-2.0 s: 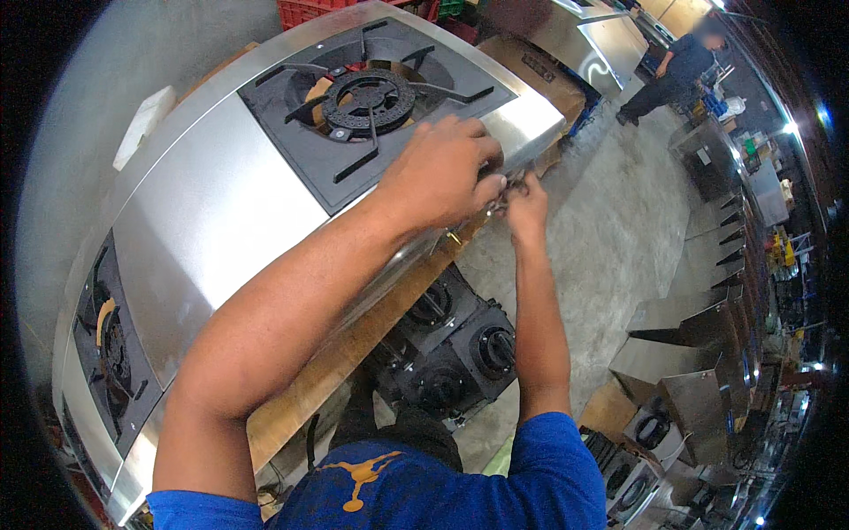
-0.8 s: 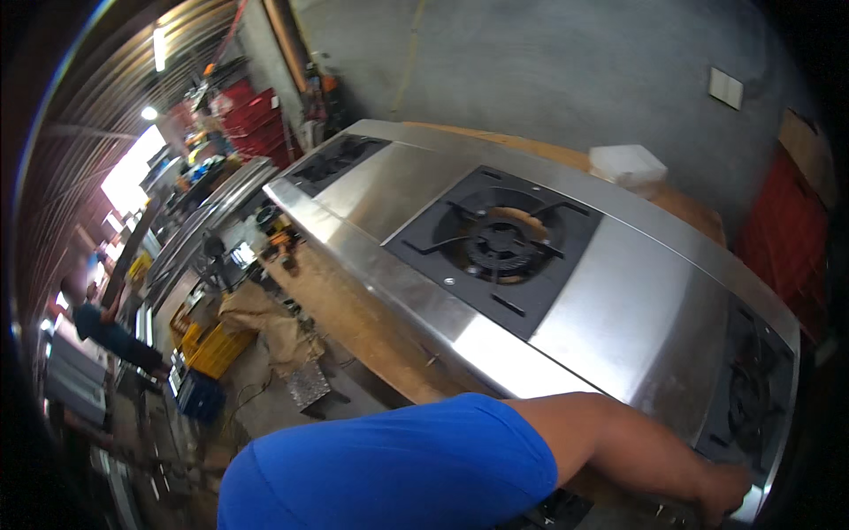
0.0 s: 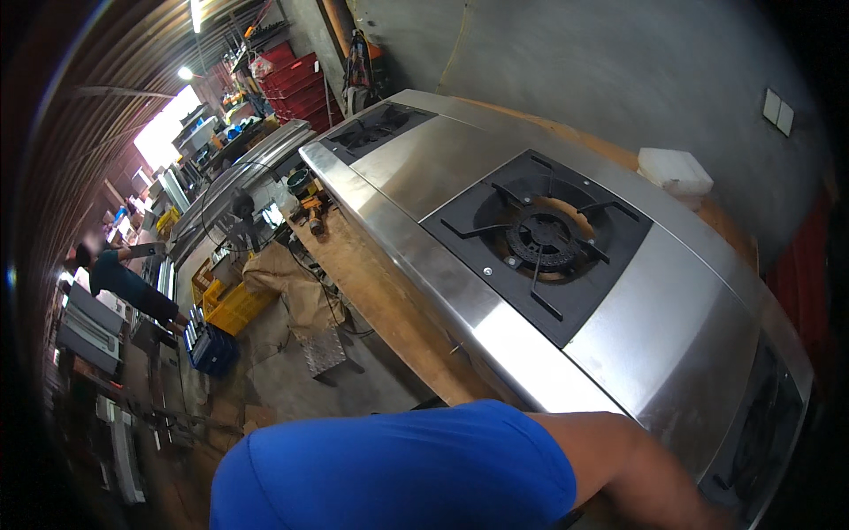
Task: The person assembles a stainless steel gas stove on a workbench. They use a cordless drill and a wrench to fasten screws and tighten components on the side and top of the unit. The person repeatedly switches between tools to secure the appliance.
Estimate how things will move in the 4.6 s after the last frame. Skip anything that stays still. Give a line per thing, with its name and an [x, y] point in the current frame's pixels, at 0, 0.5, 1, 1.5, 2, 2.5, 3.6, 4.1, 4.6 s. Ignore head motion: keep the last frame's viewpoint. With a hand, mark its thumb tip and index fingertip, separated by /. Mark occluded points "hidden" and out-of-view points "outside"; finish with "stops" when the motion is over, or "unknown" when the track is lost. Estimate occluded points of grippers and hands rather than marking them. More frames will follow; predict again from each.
left hand: outside outside outside [597, 391]/[617, 359] [520, 304]/[513, 284] [614, 408]/[638, 377] outside/[711, 527] outside/[704, 529] outside
right hand: [701, 453]/[707, 443] [697, 451]/[705, 440] [694, 443]/[703, 431] [662, 371]/[673, 353] [642, 347]/[653, 327] [687, 411]/[700, 395] outside outside outside

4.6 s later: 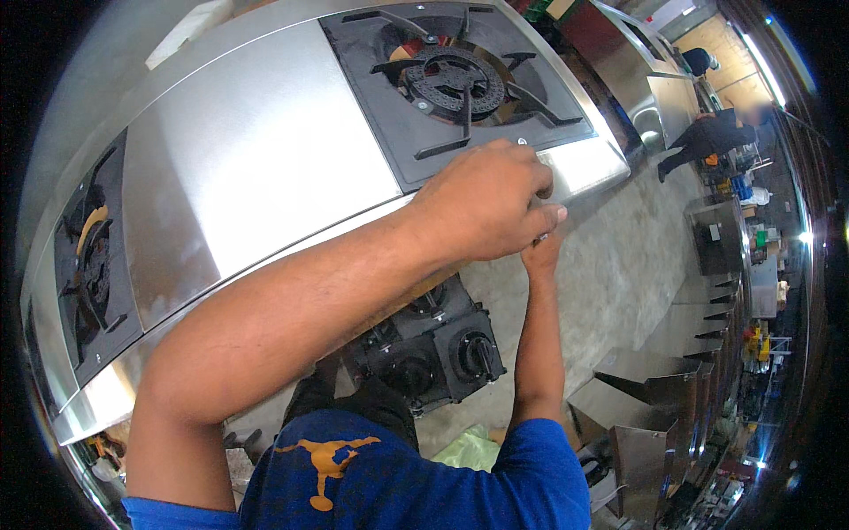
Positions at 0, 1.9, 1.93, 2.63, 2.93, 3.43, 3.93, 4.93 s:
silver metal wrench: [539, 240] hidden hidden hidden hidden hidden hidden [594, 225]
right hand: [528, 227]/[533, 216] [498, 238]/[519, 217] [499, 238]/[520, 218] [566, 207]/[560, 203] [546, 221]/[554, 212] [507, 227]/[520, 215] [504, 230]/[514, 218] [579, 217]/[577, 210]

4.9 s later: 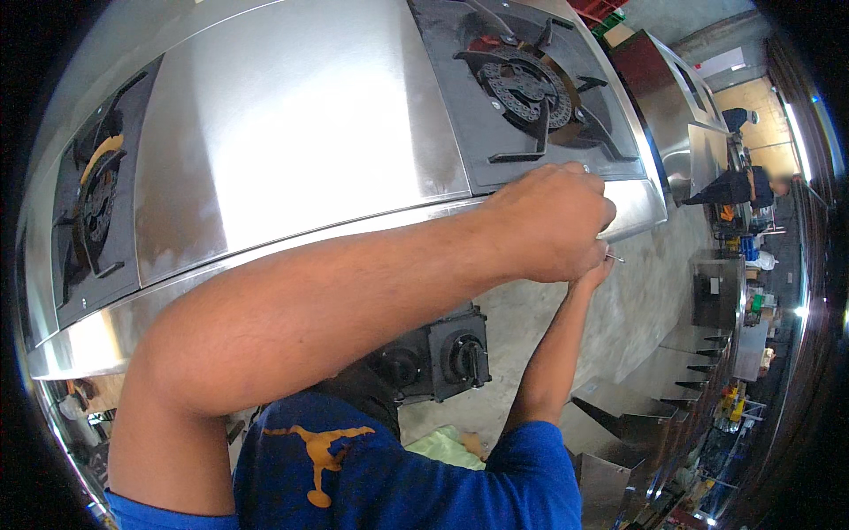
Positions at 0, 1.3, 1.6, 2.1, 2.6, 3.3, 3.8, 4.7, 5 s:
silver metal wrench: [612, 257] hidden hidden hidden hidden [285, 378] [155, 438] [67, 377] [58, 353]
left hand: [594, 251]/[582, 226] [593, 250]/[582, 223] [593, 254]/[582, 225] [596, 251]/[585, 224] [592, 251]/[586, 230] [230, 386]/[227, 375] [147, 442]/[152, 433] [62, 377]/[68, 371] [52, 358]/[57, 354]
right hand: [599, 246]/[598, 239] [575, 238]/[582, 233] [584, 233]/[580, 226] [565, 241]/[573, 242] [562, 213]/[571, 210] [278, 383]/[275, 367] [164, 440]/[157, 432] unknown

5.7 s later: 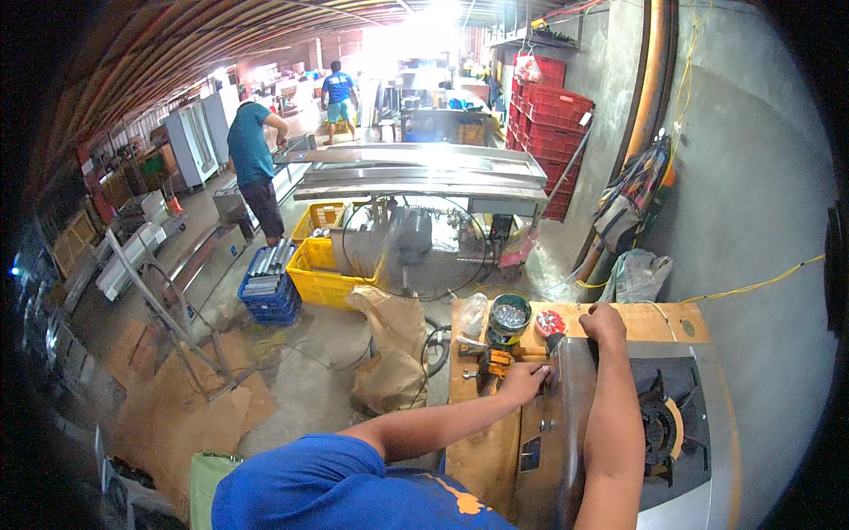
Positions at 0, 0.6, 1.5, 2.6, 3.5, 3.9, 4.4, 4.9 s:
silver metal wrench: [545, 376] [546, 381] [529, 361] [548, 334] [533, 419] [529, 379] [547, 345] [555, 375]
left hand: [548, 367]/[546, 369] [540, 385]/[543, 365] [528, 334]/[530, 337] [551, 322]/[546, 313] [530, 421]/[541, 408] [523, 386]/[531, 371] [544, 331]/[548, 318] [555, 378]/[558, 363]

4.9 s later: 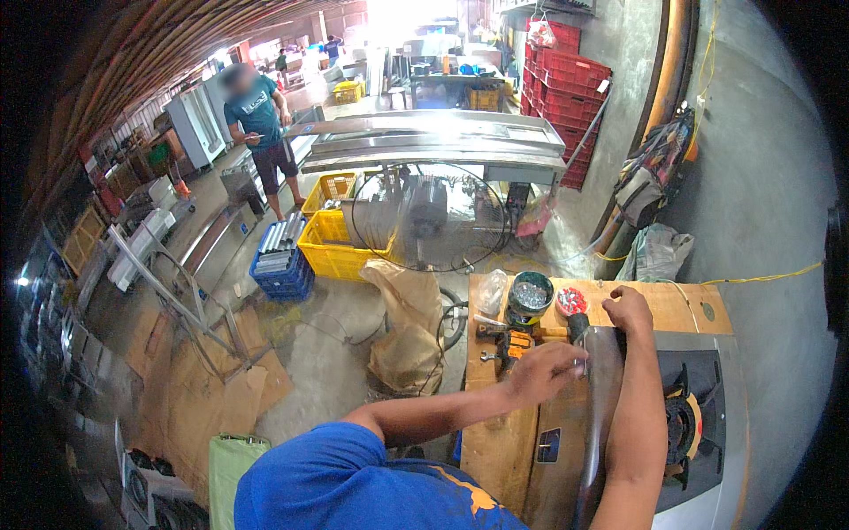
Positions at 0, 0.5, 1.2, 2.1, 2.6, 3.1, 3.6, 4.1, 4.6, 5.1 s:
silver metal wrench: [578, 366] [551, 410] [566, 327] [573, 374] [540, 352] [544, 346] [547, 387] [542, 395] [543, 388] [544, 364]
left hand: [579, 369]/[582, 352] [548, 421]/[552, 413] [563, 307]/[566, 294] [571, 377]/[578, 366] [540, 334]/[540, 326] [543, 339]/[543, 329] [545, 391]/[551, 380] [532, 417]/[539, 415] [536, 405]/[542, 400] [549, 371]/[553, 362]

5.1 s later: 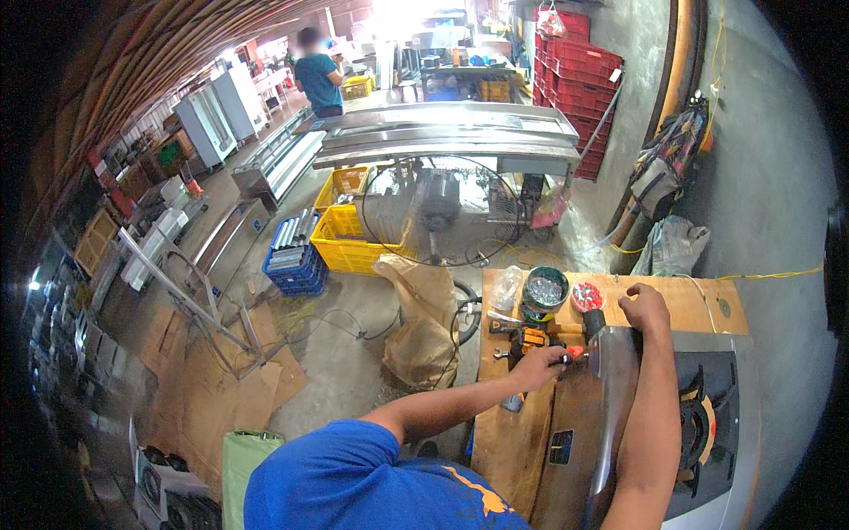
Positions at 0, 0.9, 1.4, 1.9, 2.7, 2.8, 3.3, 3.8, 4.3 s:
silver metal wrench: [558, 362] [558, 391] [552, 370] [556, 346] [564, 354] [560, 360] stops
left hand: [563, 370]/[568, 359] [545, 419]/[553, 414] [552, 378]/[556, 371] [557, 354]/[559, 349] [565, 360]/[573, 348] [561, 365]/[571, 351] [554, 372]/[564, 358] [549, 374]/[556, 363] [556, 371]/[559, 358]

